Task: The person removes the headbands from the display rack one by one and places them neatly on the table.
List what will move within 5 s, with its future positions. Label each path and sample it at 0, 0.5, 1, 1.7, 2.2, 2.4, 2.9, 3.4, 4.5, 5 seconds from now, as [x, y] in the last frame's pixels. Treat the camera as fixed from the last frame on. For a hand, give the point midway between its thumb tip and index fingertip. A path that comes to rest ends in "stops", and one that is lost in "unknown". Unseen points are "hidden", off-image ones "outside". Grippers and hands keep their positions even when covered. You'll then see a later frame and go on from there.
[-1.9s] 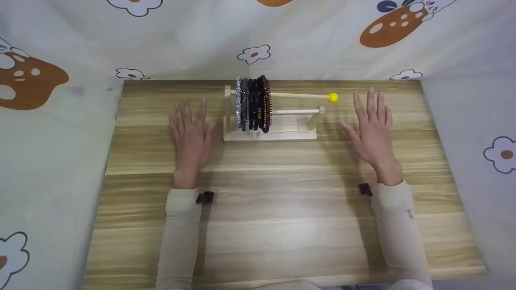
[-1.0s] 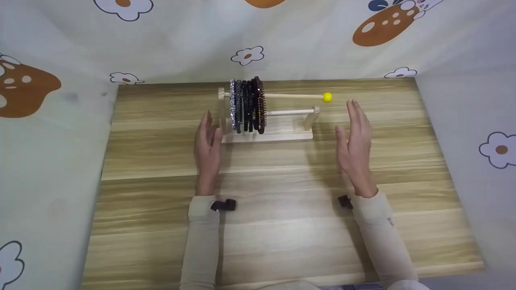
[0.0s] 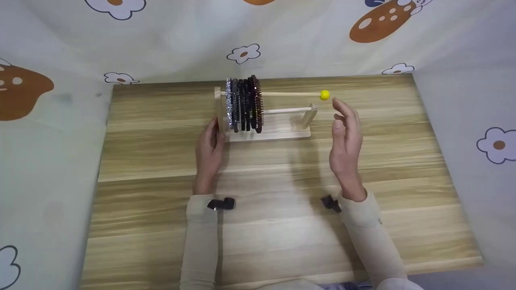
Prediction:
brown toothed headband: [259, 102] [259, 102] [259, 102] [259, 102] [259, 102] [259, 102] [258, 100] [260, 100] [277, 94] [283, 92]
right hand: [332, 111] [308, 113] [282, 115] [266, 116] [262, 113] [259, 112] [256, 114] [259, 113] [277, 111] [283, 110]

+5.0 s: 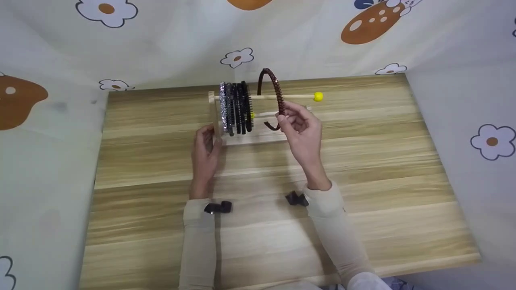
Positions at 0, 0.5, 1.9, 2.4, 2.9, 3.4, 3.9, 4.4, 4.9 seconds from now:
brown toothed headband: [277, 94] [285, 92] [302, 88] [310, 85] [322, 83] [331, 80] [337, 82] [340, 87] [345, 92]
right hand: [277, 112] [286, 112] [302, 109] [310, 107] [321, 106] [328, 105] [336, 107] [340, 111] [346, 115]

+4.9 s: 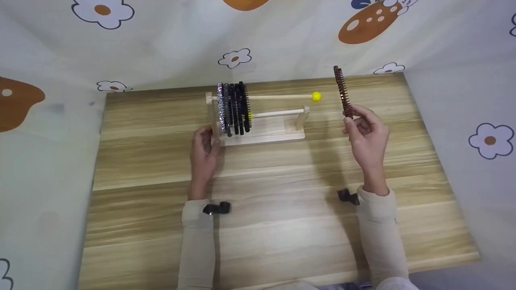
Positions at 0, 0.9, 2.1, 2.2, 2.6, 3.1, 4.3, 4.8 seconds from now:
brown toothed headband: [343, 92] [343, 106] [339, 123] [338, 124] [333, 131] [328, 136] stops
right hand: [344, 115] [351, 126] [346, 138] [346, 139] [343, 145] [340, 149] [335, 154] [334, 153]

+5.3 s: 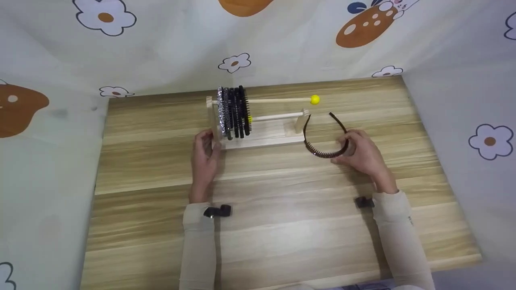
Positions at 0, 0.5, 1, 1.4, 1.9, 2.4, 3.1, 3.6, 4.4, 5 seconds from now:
right hand: [334, 154] [336, 144] [330, 131] [315, 128] [298, 127] [278, 128] [259, 126] [251, 124] [242, 126] [243, 129]

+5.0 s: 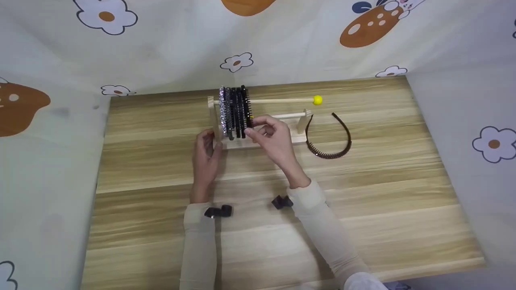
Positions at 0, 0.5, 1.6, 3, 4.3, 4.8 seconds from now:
black toothed headband: [247, 107] [250, 107] [263, 103] [278, 97] [301, 88] [313, 85]
right hand: [245, 130] [249, 127] [262, 121] [278, 117] [299, 110] [309, 108]

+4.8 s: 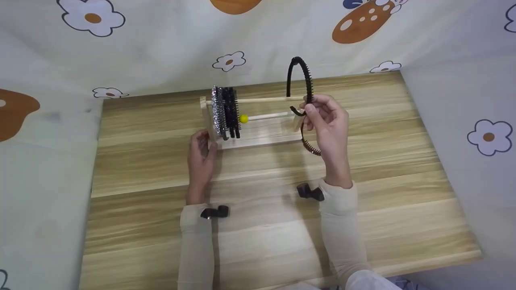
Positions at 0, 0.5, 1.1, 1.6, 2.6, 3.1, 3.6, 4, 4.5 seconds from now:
black toothed headband: [306, 82] [315, 80] [331, 79] [338, 80] [348, 95] [351, 105] [354, 120] [361, 125] [365, 131]
right hand: [303, 105] [312, 104] [326, 101] [333, 101] [351, 111] [358, 124] [361, 138] [369, 144] [375, 148]

